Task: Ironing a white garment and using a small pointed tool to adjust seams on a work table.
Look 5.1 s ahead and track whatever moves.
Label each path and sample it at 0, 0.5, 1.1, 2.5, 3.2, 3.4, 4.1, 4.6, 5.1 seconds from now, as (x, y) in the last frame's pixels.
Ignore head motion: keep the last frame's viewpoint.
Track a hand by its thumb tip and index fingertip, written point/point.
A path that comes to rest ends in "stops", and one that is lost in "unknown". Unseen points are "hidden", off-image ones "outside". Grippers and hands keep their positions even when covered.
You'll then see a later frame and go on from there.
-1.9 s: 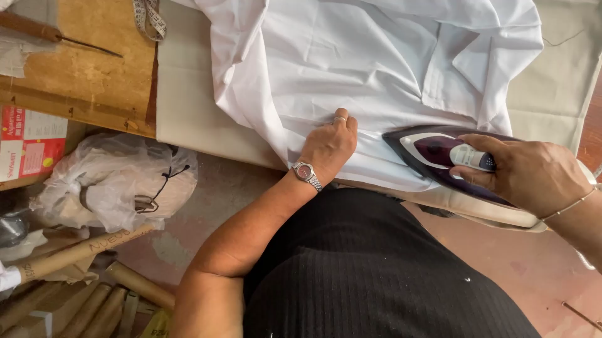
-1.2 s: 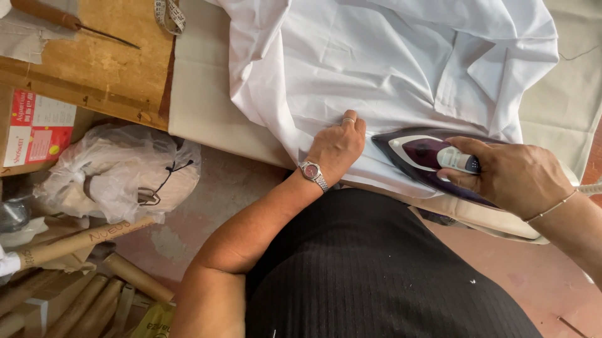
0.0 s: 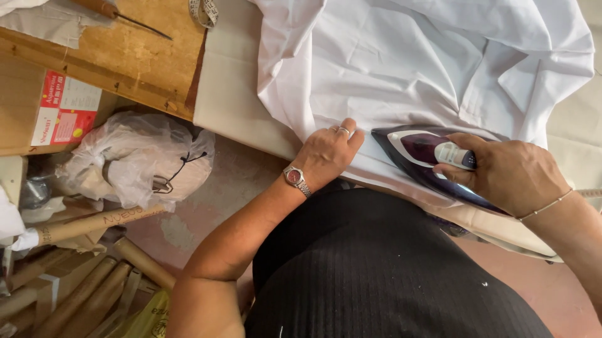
purple and white steam iron: (450, 165) (466, 175) (465, 175) (430, 160) (425, 161) (433, 163) (438, 167) (420, 156) (405, 146)
white garment: (414, 80) (412, 82) (413, 82) (400, 73) (400, 73) (400, 76) (403, 75) (397, 71) (392, 61)
left hand: (335, 133)/(347, 143) (350, 127)/(358, 143) (351, 127)/(360, 144) (298, 71)/(232, 30) (314, 140)/(326, 117) (342, 168)/(299, 170) (275, 109)/(263, 106) (273, 102)/(260, 77) (275, 104)/(262, 89)
right hand: (440, 171)/(455, 139) (464, 184)/(481, 153) (460, 184)/(476, 150) (422, 166)/(439, 133) (416, 168)/(433, 134) (426, 168)/(444, 137) (430, 171)/(445, 142) (413, 164)/(429, 132) (395, 154)/(412, 125)

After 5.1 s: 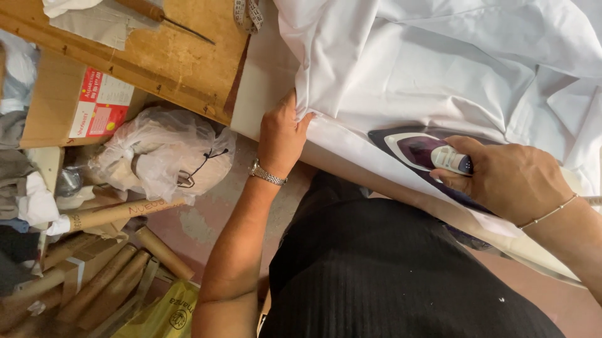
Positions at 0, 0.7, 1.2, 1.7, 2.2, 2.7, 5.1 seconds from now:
purple and white steam iron: (447, 166) (435, 161) (417, 156) (402, 149) (378, 136) outside hidden
white garment: (442, 80) (441, 80) (437, 80) (433, 73) (429, 73) (460, 104) (497, 14)
left hand: (314, 115)/(303, 101) (327, 144)/(335, 157) (316, 141)/(323, 149) (308, 136)/(317, 146) (316, 141)/(318, 151) (324, 151)/(320, 152) (387, 43)/(375, 84)
right hand: (436, 175)/(455, 144) (420, 169)/(438, 138) (401, 163)/(418, 135) (381, 155)/(401, 129) (359, 147)/(379, 120) (504, 94)/(519, 76) outside

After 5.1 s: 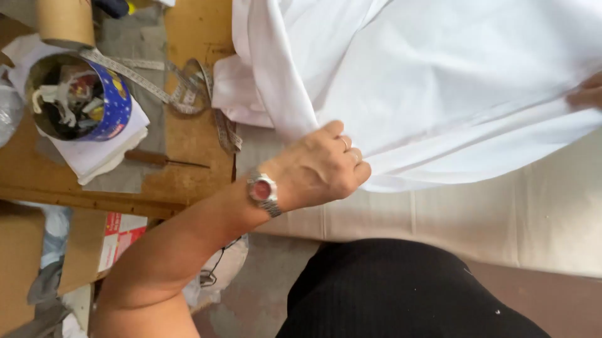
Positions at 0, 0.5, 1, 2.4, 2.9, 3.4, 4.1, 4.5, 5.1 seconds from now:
purple and white steam iron: hidden hidden hidden hidden hidden hidden (449, 173) (429, 170) (399, 168)
white garment: (419, 80) (411, 123) (415, 127) (425, 116) (427, 114) (424, 117) (410, 110) (408, 114) (409, 116)
left hand: (336, 147)/(338, 177) (356, 197)/(360, 208) (359, 211)/(365, 207) (374, 211)/(376, 189) (429, 234)/(412, 185) (335, 163)/(289, 154) (322, 173)/(311, 178) (326, 175)/(313, 183) (332, 176)/(315, 178)
right hand: (559, 95)/(565, 96) (432, 196)/(422, 179) (381, 131)/(386, 116) (518, 194)/(510, 172) unknown

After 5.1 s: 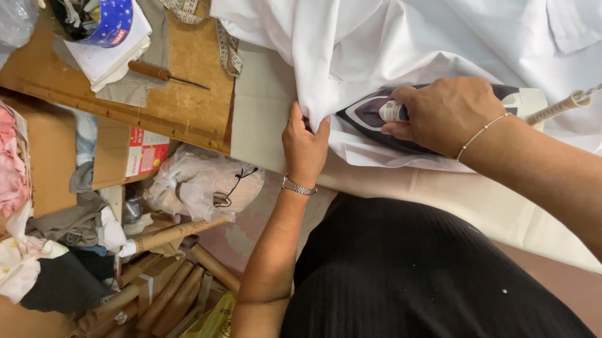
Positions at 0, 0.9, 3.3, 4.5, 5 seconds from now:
purple and white steam iron: (404, 120) (405, 125) hidden outside outside
white garment: (433, 56) (431, 46) (358, 31) (369, 43) (471, 1)
left hand: (328, 119)/(310, 118) (331, 115)/(317, 109) (400, 121)/(386, 92) outside (553, 62)/outside

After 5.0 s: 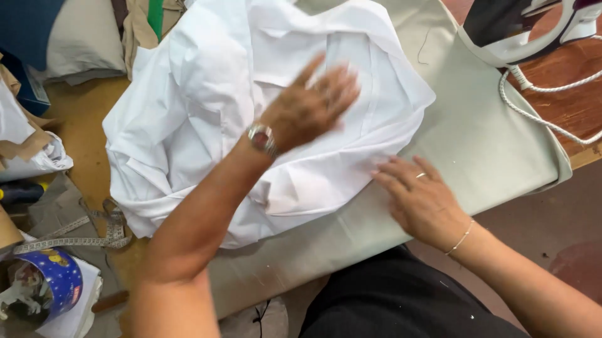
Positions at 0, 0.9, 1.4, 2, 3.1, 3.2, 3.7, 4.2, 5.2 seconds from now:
purple and white steam iron: (522, 26) (522, 26) (522, 26) (522, 26) (522, 26) (522, 26) (522, 26) (522, 26) (529, 16)
white garment: (259, 127) (301, 155) (304, 147) (300, 150) (307, 139) (306, 138) (301, 139) (300, 138) (301, 151)
left hand: (334, 116)/(351, 81) (355, 295)/(361, 285) (334, 182)/(336, 181) (337, 196)/(336, 202) (359, 41)/(376, 43) (377, 51)/(379, 40) (359, 43)/(375, 50) (393, 192)/(398, 175) (397, 164)/(408, 149)
right hand: (394, 196)/(374, 173) (477, 219)/(468, 220) (434, 185)/(417, 175) (442, 195)/(451, 195) (431, 124)/(429, 96) (425, 120)/(421, 96) (412, 109)/(421, 93) (447, 140)/(470, 115) (531, 29)/(555, 19)

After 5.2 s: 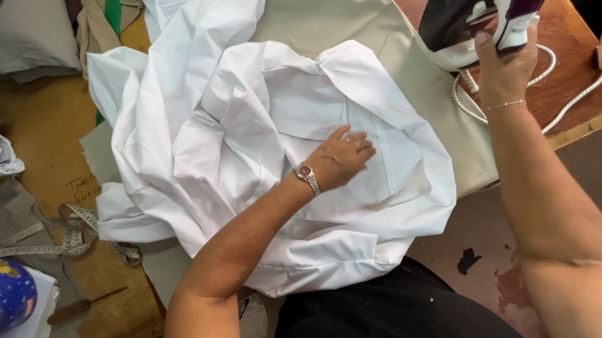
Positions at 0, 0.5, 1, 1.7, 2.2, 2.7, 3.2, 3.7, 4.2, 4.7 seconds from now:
purple and white steam iron: (473, 26) (432, 214) (401, 182) (397, 168) (393, 161) (393, 151) (399, 161) (396, 153) (401, 156) (395, 147)
white garment: (268, 155) (246, 154) (250, 142) (254, 139) (256, 136) (260, 141) stops
left hand: (362, 166)/(372, 151) (356, 82)/(371, 86) (362, 67)/(382, 80) (341, 50)/(356, 48) (353, 28)/(368, 28) (340, 35)/(353, 39) (343, 27)/(359, 32) (353, 43)/(367, 28) (359, 83)/(366, 80) (358, 88)/(357, 89)
right hand: (478, 38)/(498, 29) (416, 176)/(453, 160) (396, 146)/(420, 147) (394, 140)/(417, 143) (391, 133)/(413, 135) (390, 124)/(411, 127) (396, 135)/(418, 139) (393, 127)/(414, 129) (397, 136)/(418, 129) (391, 127)/(413, 119)

